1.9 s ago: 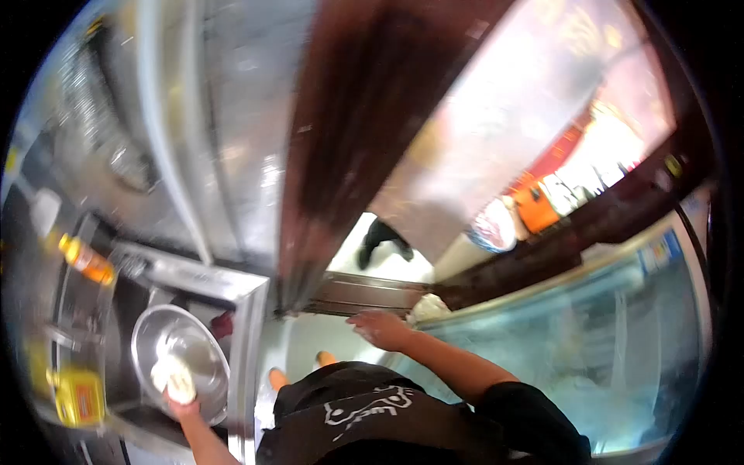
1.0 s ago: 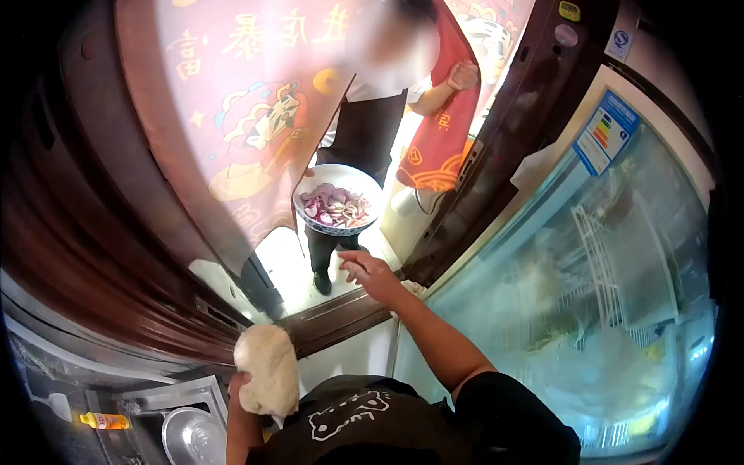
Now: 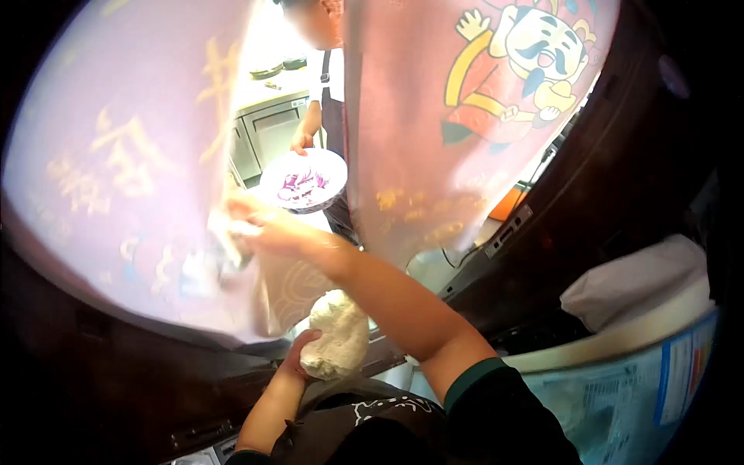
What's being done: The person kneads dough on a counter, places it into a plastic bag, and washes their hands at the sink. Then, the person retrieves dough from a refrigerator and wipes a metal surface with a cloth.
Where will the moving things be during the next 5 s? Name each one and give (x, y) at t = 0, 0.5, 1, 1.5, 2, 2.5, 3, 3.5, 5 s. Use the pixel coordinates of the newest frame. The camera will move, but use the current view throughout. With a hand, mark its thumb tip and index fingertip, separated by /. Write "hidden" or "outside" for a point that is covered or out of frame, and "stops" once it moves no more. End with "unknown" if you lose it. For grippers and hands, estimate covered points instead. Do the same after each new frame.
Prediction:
lump of dough: (336, 336) (295, 206) (254, 131) (272, 89) (291, 85) (292, 71) (282, 67) (278, 70) (265, 76)
red printed door curtain panel: (145, 174) (168, 151) (202, 184) hidden hidden hidden hidden hidden hidden
red printed door curtain panel: (465, 122) (501, 116) (446, 122) (407, 80) hidden hidden hidden hidden hidden
left hand: (315, 331)/(341, 322) (273, 205)/(298, 201) (246, 129)/(256, 121) (262, 89)/(273, 82) (290, 84)/(292, 85) (273, 48)/(278, 54) (267, 63)/(262, 60) (238, 99)/(231, 99) (253, 97)/(253, 92)
right hand: (230, 228)/(226, 200) (367, 59)/(362, 61) outside (325, 68)/(322, 70) (301, 78)/(302, 77) (299, 65)/(289, 65) (291, 59)/(278, 62) (285, 62)/(277, 67) (272, 68)/(264, 74)

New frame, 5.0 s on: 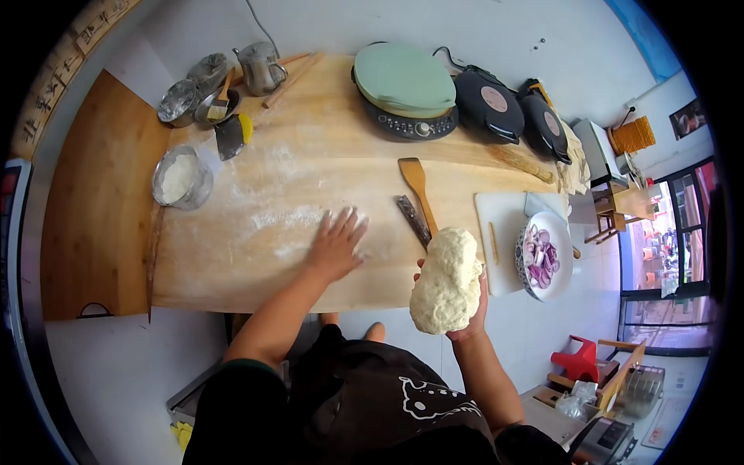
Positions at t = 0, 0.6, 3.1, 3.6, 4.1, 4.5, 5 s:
lump of dough: (446, 281) (423, 258) hidden hidden hidden (320, 261) (326, 236)
right hand: (484, 264)/(444, 247) (459, 242)/(426, 229) unknown

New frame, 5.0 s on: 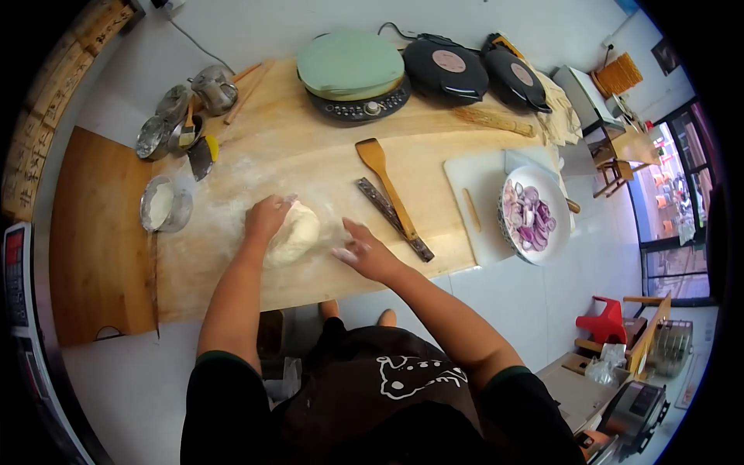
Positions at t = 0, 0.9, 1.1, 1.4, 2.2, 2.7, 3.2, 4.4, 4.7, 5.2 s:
lump of dough: (292, 231) (283, 226) (280, 231) (287, 240) (279, 224) (295, 235) (296, 220) (293, 227) (284, 214) (267, 193)
left hand: (286, 195)/(279, 202) (275, 197)/(271, 198) (268, 211)/(269, 209) (290, 251)/(279, 230) (235, 180)/(256, 192) (298, 236)/(291, 220) (286, 186)/(288, 194) (290, 247)/(277, 219) (226, 222)/(206, 208) (247, 247)/(234, 228)
right hand: (337, 248)/(343, 229) (280, 194)/(288, 192) (281, 217)/(278, 200) (300, 268)/(286, 238) (271, 197)/(271, 182) (291, 232)/(294, 210) (293, 173)/(296, 181) (294, 244)/(291, 216) (293, 240)/(262, 214) (272, 211)/(270, 174)

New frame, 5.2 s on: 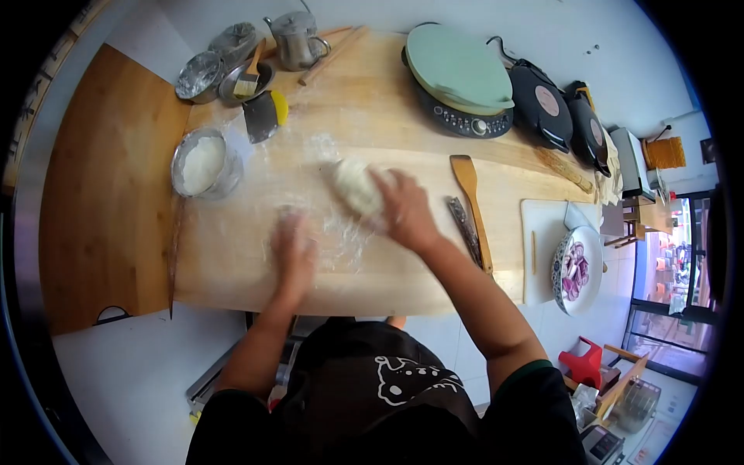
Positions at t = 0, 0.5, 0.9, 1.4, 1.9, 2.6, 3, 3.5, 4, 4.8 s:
lump of dough: (362, 191) (347, 206) (362, 199) stops
clear plastic bag: hidden hidden hidden (238, 420) (238, 420) (238, 420) (234, 394) (281, 328) (281, 328) (273, 310)
plastic bag with red print: hidden hidden hidden hidden hidden hidden (265, 378) (344, 364) (396, 354) (360, 344)
left hand: (312, 241)/(302, 216) (300, 314)/(298, 302) (332, 371)/(338, 365) (343, 365)/(348, 361) (343, 388)/(348, 383) (354, 401)/(358, 397) (347, 387)/(353, 381) (316, 381)/(323, 361) (351, 363)/(352, 351) (361, 363)/(367, 358)
right hand: (369, 215)/(377, 172) (350, 248)/(340, 218) (376, 332)/(363, 323) (349, 351)/(338, 348) (301, 371)/(291, 370) (259, 432)/(253, 433) (269, 355)/(266, 360) (361, 361)/(354, 365) (425, 337)/(429, 335) (286, 316)/(282, 310)

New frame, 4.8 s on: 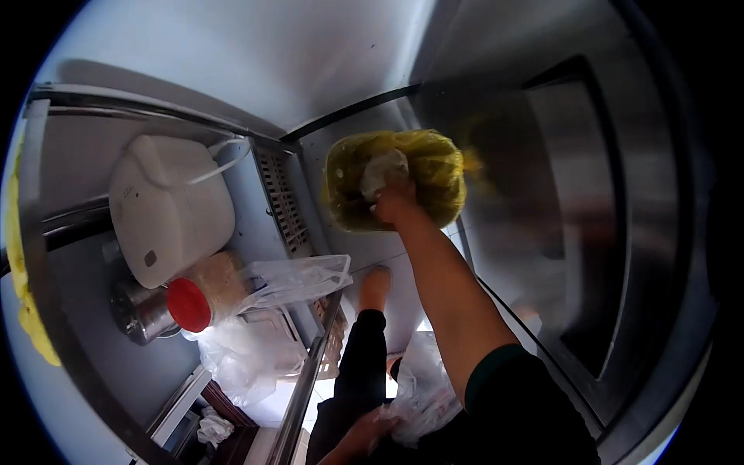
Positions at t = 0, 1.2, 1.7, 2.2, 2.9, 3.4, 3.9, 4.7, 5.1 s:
left hand: (395, 415)/(400, 409) outside/(375, 461) outside unknown
right hand: (375, 200)/(380, 188) (98, 294)/(97, 281) outside unknown

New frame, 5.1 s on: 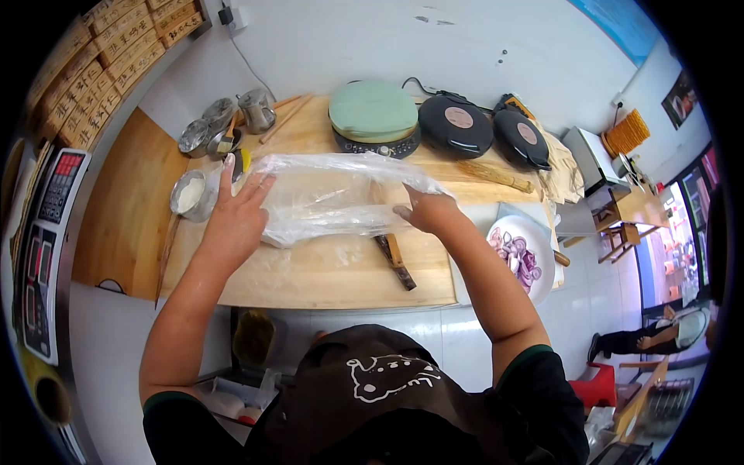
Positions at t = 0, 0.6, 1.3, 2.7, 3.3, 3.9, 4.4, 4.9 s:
lump of dough: (320, 209) (320, 209) (320, 209) (320, 209) (293, 234) (294, 233) (304, 227) (309, 225)
clear plastic bag: (337, 198) (312, 200) (335, 215) (344, 200) (281, 206) (275, 229) (289, 227) (298, 211)
left hand: (256, 218)/(256, 223) (226, 151)/(242, 153) (243, 165)/(268, 162) (289, 202)/(278, 182) (278, 229)/(273, 201) (256, 233)/(261, 223) (240, 213)/(248, 212) (220, 209)/(220, 195)
right hand: (393, 210)/(404, 174) (408, 197)/(395, 189) (433, 204)/(420, 199) (371, 252)/(387, 272) (290, 241)/(291, 215) (293, 227)/(309, 217) (350, 230)/(353, 225) (404, 146)/(398, 139)

